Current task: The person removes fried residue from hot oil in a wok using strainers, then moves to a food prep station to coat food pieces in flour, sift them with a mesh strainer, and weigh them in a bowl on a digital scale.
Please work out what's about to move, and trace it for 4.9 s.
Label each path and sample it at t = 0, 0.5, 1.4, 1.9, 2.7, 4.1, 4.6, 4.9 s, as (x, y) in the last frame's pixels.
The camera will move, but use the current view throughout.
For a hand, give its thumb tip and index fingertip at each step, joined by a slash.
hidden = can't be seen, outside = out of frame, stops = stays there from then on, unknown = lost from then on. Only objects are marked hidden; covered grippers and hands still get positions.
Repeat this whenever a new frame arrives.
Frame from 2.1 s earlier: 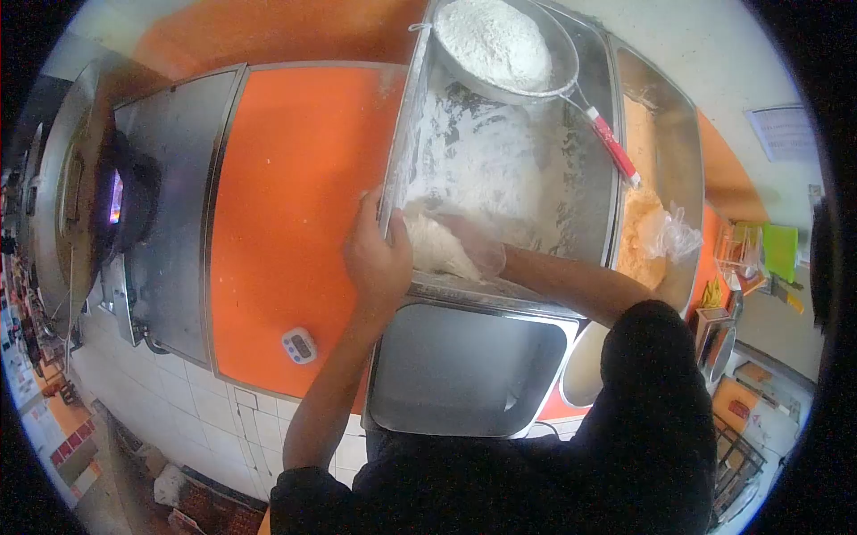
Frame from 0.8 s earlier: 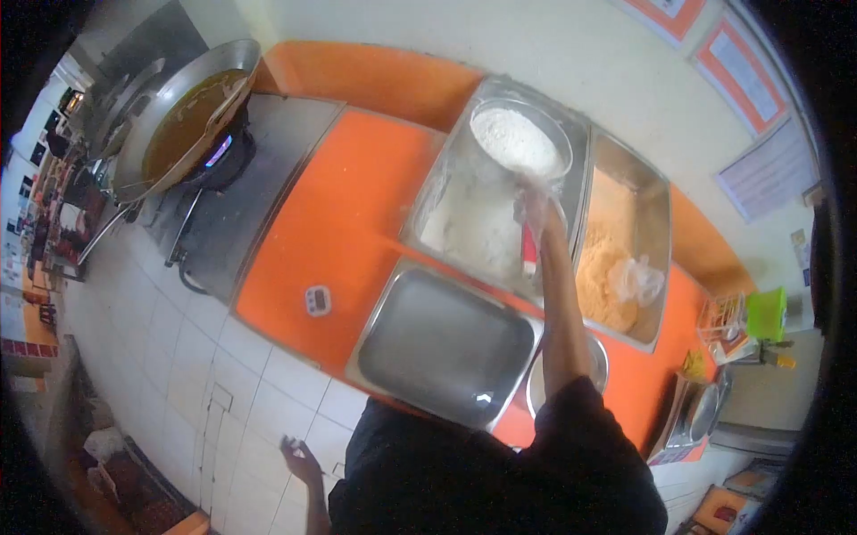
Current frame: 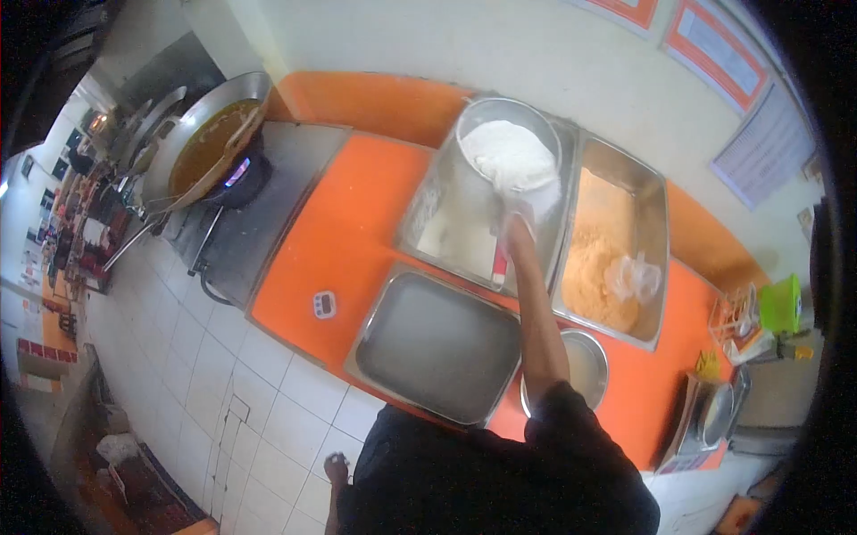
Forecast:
mesh strainer with red handle: (508, 144) (506, 148) (490, 133) (488, 133) (489, 136) (488, 144) (474, 144) (481, 131)
left hand: (340, 454)/(339, 454) (320, 406)/(319, 409) (312, 395)/(309, 391) (305, 394)/(308, 394) (310, 393)/(312, 391) (306, 398)/(308, 395) (313, 410)/(311, 409) (309, 418)/(309, 419)
right hand: (503, 200)/(493, 209) (500, 206)/(495, 214) (488, 166)/(489, 174) (481, 169)/(481, 175) (495, 158)/(491, 169) (495, 169)/(493, 175) (485, 164)/(482, 177) (487, 174)/(484, 185)

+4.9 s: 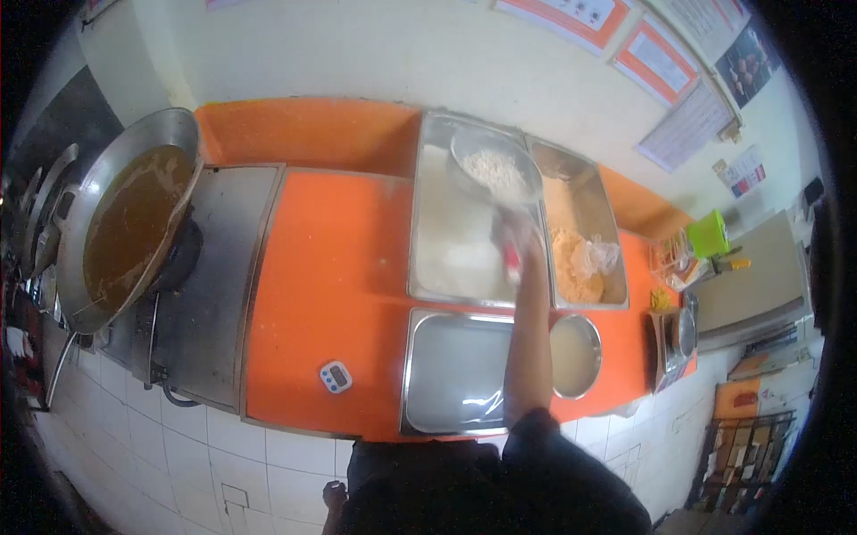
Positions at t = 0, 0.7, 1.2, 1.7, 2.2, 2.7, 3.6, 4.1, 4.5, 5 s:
mesh strainer with red handle: (495, 167) (502, 180) (498, 182) (500, 173) (503, 178) (528, 199) (697, 443) (674, 421) (656, 403) (655, 401)
left hand: (341, 486)/(340, 488) (334, 488)/(333, 487) (332, 485)/(332, 485) (337, 481)/(336, 480) (342, 491)/(341, 491) (325, 482)/(328, 478) (595, 457)/(596, 448) (628, 433)/(632, 426) (624, 442)/(632, 429) (551, 449)/(545, 437)
right hand: (500, 207)/(500, 218) (509, 199)/(510, 215) (508, 204)/(507, 223) (508, 215)/(501, 224) (507, 216)/(501, 230) (529, 249)/(520, 255) (682, 478)/(676, 475) (668, 442)/(661, 446) (648, 422)/(646, 420) (648, 420)/(646, 421)

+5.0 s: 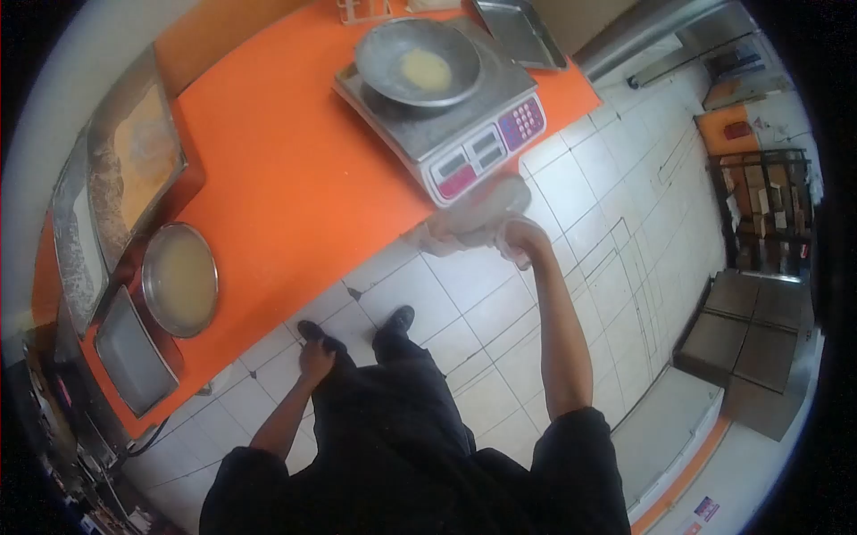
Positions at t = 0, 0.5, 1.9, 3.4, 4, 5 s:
mesh strainer with red handle: (482, 207) (521, 253) (117, 111) stops
left hand: (333, 353)/(320, 339) (302, 451)/(299, 452) (58, 357)/(54, 355) (83, 287)/(78, 282) (87, 291)/(86, 288) (142, 375)/(146, 380)
right hand: (498, 243)/(498, 244) (423, 333)/(413, 339) (98, 122)/(103, 107) (106, 148)/(115, 138) (70, 258)/(79, 251) (266, 350)/(287, 354)

